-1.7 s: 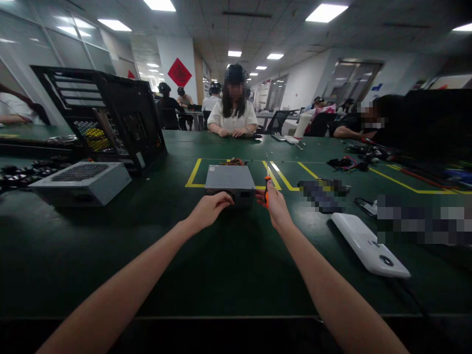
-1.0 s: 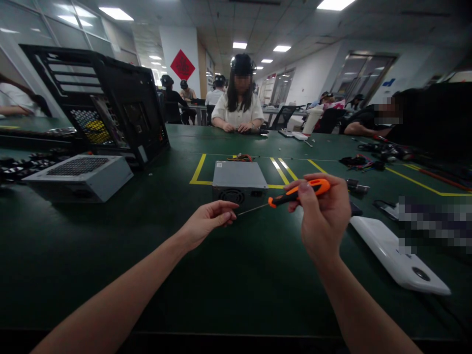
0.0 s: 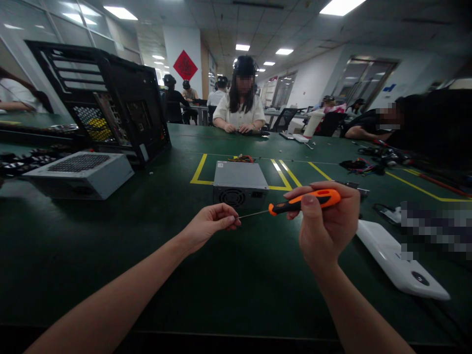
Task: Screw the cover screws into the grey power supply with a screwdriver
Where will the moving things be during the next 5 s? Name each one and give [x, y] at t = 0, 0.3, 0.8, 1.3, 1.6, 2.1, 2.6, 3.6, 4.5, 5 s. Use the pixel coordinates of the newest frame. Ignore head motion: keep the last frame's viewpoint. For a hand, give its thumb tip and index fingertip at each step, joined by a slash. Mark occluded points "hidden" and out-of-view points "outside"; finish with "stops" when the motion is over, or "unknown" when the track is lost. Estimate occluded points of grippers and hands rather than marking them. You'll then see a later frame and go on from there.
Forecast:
orange and black screwdriver: [292, 206] [285, 209] [285, 213] [269, 207] [263, 204] [244, 211] [249, 208] [257, 205] [250, 205] [246, 212]
small cover screw: [238, 218] [235, 216] [233, 216] [225, 200] [220, 197] [211, 202] [219, 199] [218, 198] [213, 192] [211, 191]
left hand: [236, 220]/[237, 216] [234, 217]/[234, 215] [232, 216]/[232, 214] [221, 203]/[222, 196] [218, 198]/[218, 196] [209, 191]/[208, 188] [209, 197]/[216, 194] [216, 200]/[218, 195] [211, 194]/[213, 187] [210, 191]/[210, 191]
right hand: [305, 195]/[316, 186] [292, 205]/[309, 192] [290, 210]/[307, 197] [275, 212]/[286, 202] [272, 205]/[276, 200] [250, 213]/[252, 210] [257, 207]/[258, 208] [266, 203]/[266, 205] [257, 213]/[255, 204] [248, 217]/[248, 214]

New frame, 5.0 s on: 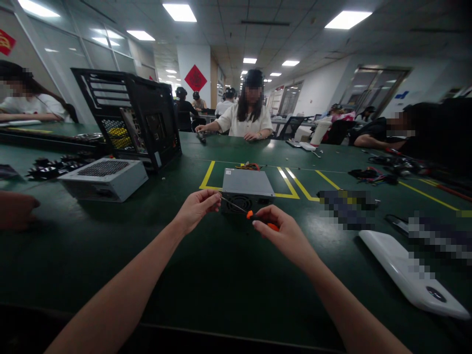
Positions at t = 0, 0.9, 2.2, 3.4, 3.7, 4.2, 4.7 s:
orange and black screwdriver: [254, 217] [256, 239] [276, 237] [283, 217] [282, 223] [278, 224] [278, 225]
small cover screw: [221, 197] [231, 204] hidden hidden hidden hidden hidden
left hand: [220, 196]/[220, 197] [231, 204]/[231, 205] [235, 213]/[236, 209] [247, 203]/[253, 193] [247, 205]/[253, 193] [250, 204]/[251, 194] [252, 204]/[250, 194]
right hand: [256, 222]/[255, 220] [255, 236]/[253, 239] [275, 232]/[271, 237] [284, 232]/[282, 223] [284, 236]/[282, 229] [281, 242]/[275, 235] [278, 242]/[276, 236]

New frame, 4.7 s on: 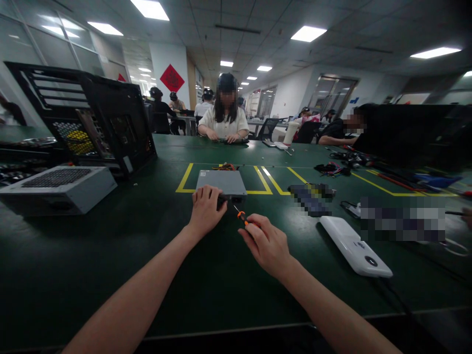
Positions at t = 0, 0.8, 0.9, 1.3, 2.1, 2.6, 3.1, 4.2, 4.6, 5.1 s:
right hand: [245, 235]/[242, 230] [243, 239]/[242, 232] [243, 239]/[243, 236] [240, 241]/[243, 237] [235, 246]/[239, 242] [237, 240]/[237, 231] [238, 244]/[239, 237] [238, 244]/[240, 240] [238, 244]/[239, 237] [239, 243]/[242, 233]

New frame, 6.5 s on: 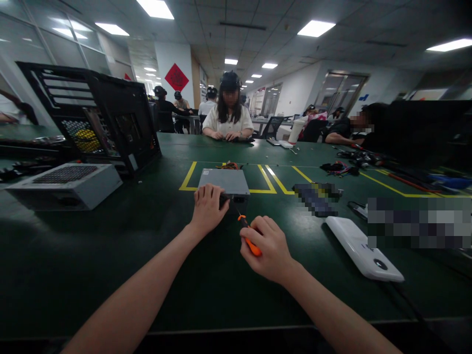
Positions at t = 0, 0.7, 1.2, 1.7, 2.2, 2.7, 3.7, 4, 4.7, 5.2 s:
right hand: [244, 239]/[242, 235] [241, 240]/[245, 229] [244, 240]/[244, 232] [247, 236]/[246, 231] [250, 232]/[246, 224] stops

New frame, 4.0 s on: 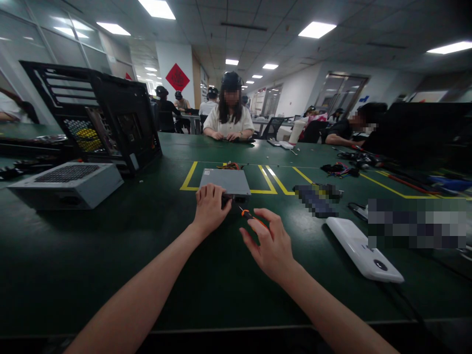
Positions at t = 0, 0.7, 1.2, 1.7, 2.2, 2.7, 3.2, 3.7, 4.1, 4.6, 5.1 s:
right hand: [251, 231]/[246, 222] [252, 232]/[247, 221] [253, 231]/[245, 222] [253, 231]/[247, 221] [253, 231]/[248, 221] [253, 229]/[249, 218] [254, 228]/[249, 217] [255, 229]/[252, 215] [255, 228]/[251, 213] [257, 226]/[255, 212] [250, 232]/[245, 221]

